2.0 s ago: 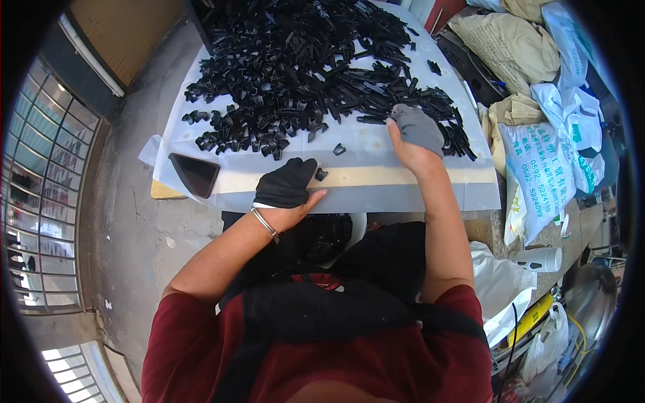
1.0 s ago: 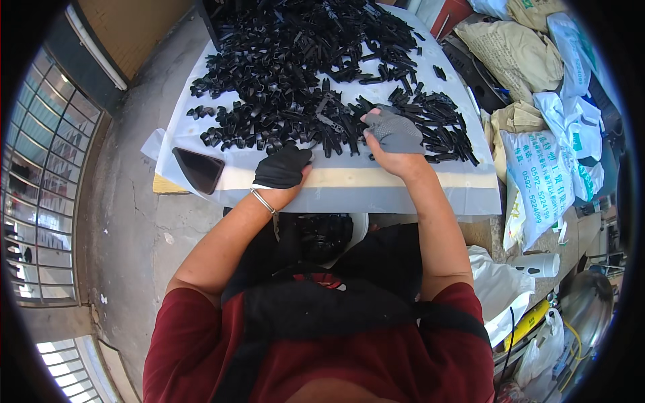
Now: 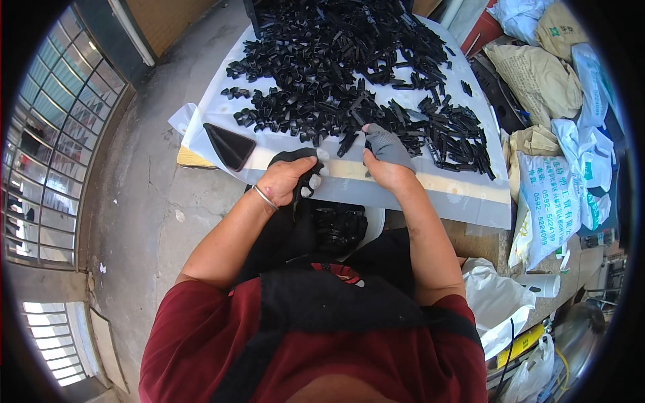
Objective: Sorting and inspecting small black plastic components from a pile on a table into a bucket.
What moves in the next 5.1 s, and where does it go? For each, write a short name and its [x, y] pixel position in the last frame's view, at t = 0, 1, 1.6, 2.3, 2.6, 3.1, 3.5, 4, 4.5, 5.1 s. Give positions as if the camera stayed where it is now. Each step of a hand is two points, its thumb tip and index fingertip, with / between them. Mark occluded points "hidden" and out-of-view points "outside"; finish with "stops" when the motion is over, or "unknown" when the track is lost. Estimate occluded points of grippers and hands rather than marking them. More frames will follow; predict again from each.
black plastic strip: [367, 142] [335, 194] [339, 198] [338, 199] [336, 205] [336, 200] [335, 200] hidden hidden hidden
black plastic strip: [347, 143] [347, 143] [347, 143] [347, 143] [347, 143] [347, 143] [347, 143] [339, 173] [331, 203] [336, 206]
left hand: [315, 157]/[326, 159] [325, 193]/[332, 176] [324, 179]/[329, 190] [328, 186]/[331, 194] [329, 193]/[328, 201] [328, 188]/[332, 201] [327, 185]/[340, 196] [309, 203]/[320, 199] [317, 212]/[328, 204] [319, 182]/[329, 197]
right hand: [365, 145]/[366, 132] [338, 203]/[343, 186] [346, 212]/[349, 199] [341, 212]/[343, 201] [337, 218]/[339, 209] [337, 211]/[340, 195] [339, 210]/[345, 197] [356, 150]/[351, 139] [327, 215]/[332, 200] [336, 215]/[341, 204]

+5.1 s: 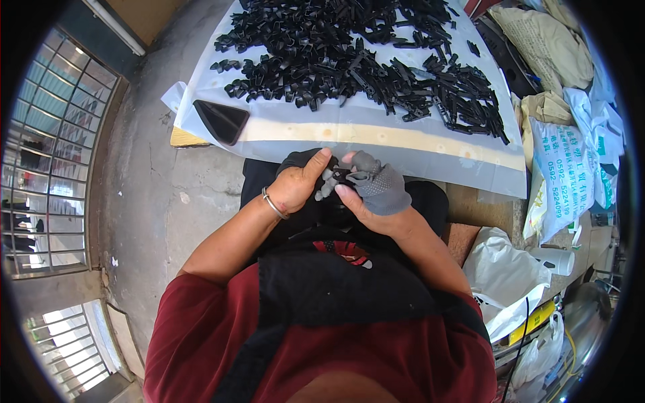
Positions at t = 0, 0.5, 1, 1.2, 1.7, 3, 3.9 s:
black plastic strip: hidden hidden hidden hidden [366, 136] [347, 167] hidden
left hand: [322, 148]/[334, 164] [341, 161]/[341, 170] [354, 107]/[347, 92] [342, 110]/[341, 100] [335, 139]/[338, 129] [338, 148]/[339, 161] [312, 115]/[309, 102]
right hand: [342, 184]/[347, 171] [343, 191]/[346, 178] [411, 115]/[415, 103] [400, 121]/[401, 106] [368, 149]/[368, 129] [352, 183]/[353, 172] [405, 128]/[405, 124]

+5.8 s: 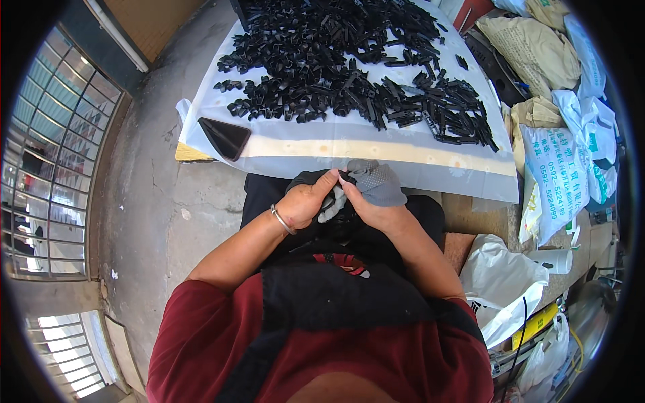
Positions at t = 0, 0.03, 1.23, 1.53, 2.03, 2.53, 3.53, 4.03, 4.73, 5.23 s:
white plastic bucket: [342, 212] [342, 212] [342, 212] [342, 212] [342, 212] [339, 211] [334, 210] [334, 212] [330, 219] [332, 214]
left hand: [329, 173]/[342, 178] [327, 173]/[340, 177] [311, 161]/[323, 175] [318, 162]/[329, 159] [320, 174]/[326, 173] [324, 165]/[334, 175] [296, 244]/[291, 236] [297, 229]/[293, 227] [322, 225]/[327, 212] [328, 226]/[338, 213]
right hand: [344, 184]/[345, 174] [344, 183]/[345, 172] [374, 141]/[377, 131] [372, 122]/[367, 119] [344, 182]/[341, 157] [341, 193]/[347, 177] [359, 211]/[365, 206] [365, 211]/[370, 208] [356, 210]/[362, 200] [393, 121]/[397, 113]

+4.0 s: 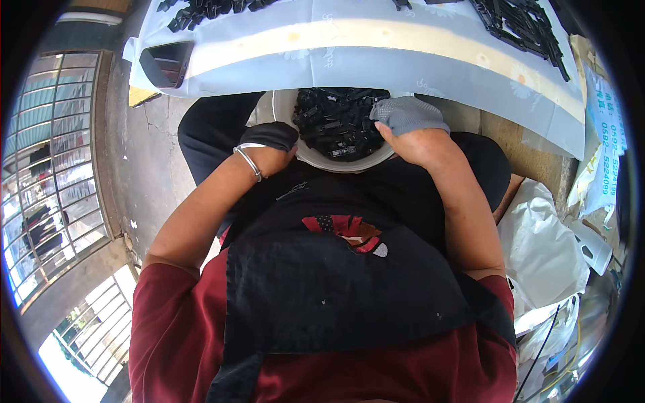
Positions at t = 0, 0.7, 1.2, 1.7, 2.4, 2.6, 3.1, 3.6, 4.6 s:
black plastic strip: hidden hidden hidden hidden [375, 4] [321, 43] [310, 54] [318, 70] hidden
black plastic strip: hidden outside outside outside outside outside outside outside [318, 12]
left hand: [293, 147]/[289, 144] [333, 134]/[339, 117] [340, 135]/[353, 118] [334, 145]/[344, 123] [306, 67]/[315, 67] [312, 60]/[318, 63] [288, 43]/[315, 58] [298, 43]/[311, 61] [302, 35]/[304, 28]
right hand: [380, 124]/[387, 118] [365, 123]/[375, 108] outside [399, 21]/[404, 18] [386, 24]/[390, 14] [331, 63]/[338, 50] [308, 73]/[318, 50] [335, 84]/[342, 62] [340, 30]/[334, 6]

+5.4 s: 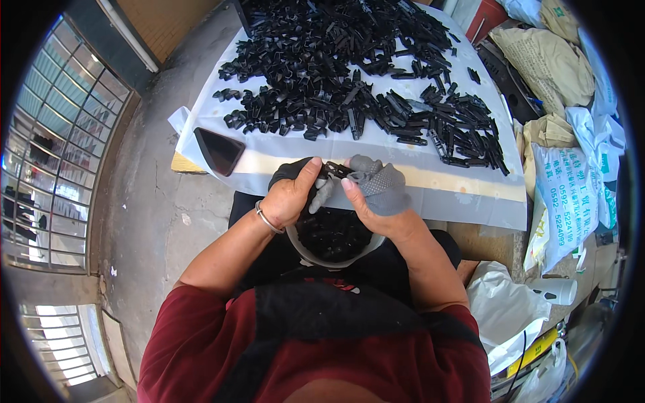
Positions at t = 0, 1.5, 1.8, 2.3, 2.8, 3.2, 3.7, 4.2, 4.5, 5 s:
black plastic strip: [338, 169] [334, 206] hidden hidden hidden hidden hidden hidden hidden hidden
black plastic strip: hidden hidden hidden [345, 164] [341, 191] [345, 171] [341, 180] [327, 200] hidden hidden
black plastic strip: [412, 141] [412, 141] [412, 141] [412, 141] [412, 141] [412, 141] [412, 141] [412, 141] [391, 151] [349, 170]
curved black plastic clip: hidden hidden hidden [333, 176] [332, 192] [326, 168] [332, 176] hidden hidden hidden
left hand: [315, 159]/[325, 178] [317, 165]/[306, 167] [309, 141]/[311, 130] [326, 176]/[323, 175] [329, 189]/[326, 188] [317, 156]/[326, 171] [329, 160]/[328, 174] [320, 171]/[309, 173] [311, 140]/[310, 131] [307, 147]/[306, 140]
right hand: [341, 186]/[345, 166] [347, 183]/[349, 174] [362, 140]/[354, 125] [354, 175]/[355, 158] [340, 201]/[339, 180] [347, 186]/[352, 169] [351, 191]/[355, 180] [359, 182]/[367, 173] [393, 148]/[402, 148] [356, 181]/[354, 161]

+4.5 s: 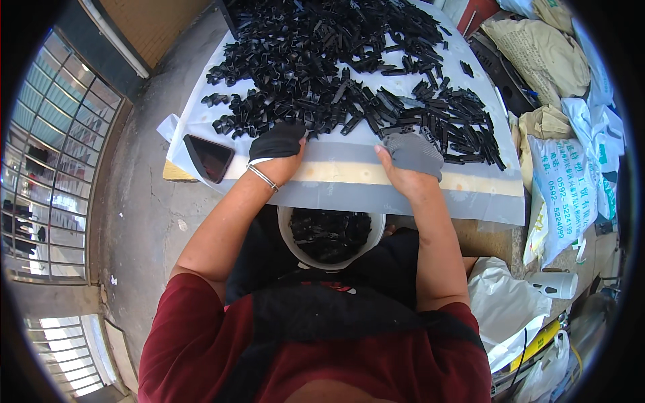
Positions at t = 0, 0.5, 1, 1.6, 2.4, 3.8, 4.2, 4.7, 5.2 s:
black plastic strip: [381, 152] [338, 173] [328, 200] [331, 182] [331, 195] hidden hidden hidden hidden
left hand: [301, 141]/[300, 132] [297, 149]/[296, 142] [324, 202]/[331, 185] [321, 168]/[334, 176] [328, 181]/[317, 192] [332, 189]/[332, 194] [319, 160]/[324, 175] [326, 162]/[326, 180] [306, 138]/[303, 126]
right hand: [385, 147]/[395, 146] [347, 183]/[345, 162] [332, 211]/[324, 192] [330, 193]/[335, 175] [332, 205]/[337, 192] [333, 207]/[333, 189] [347, 195]/[350, 177] [343, 203]/[350, 188] [387, 159]/[384, 149]

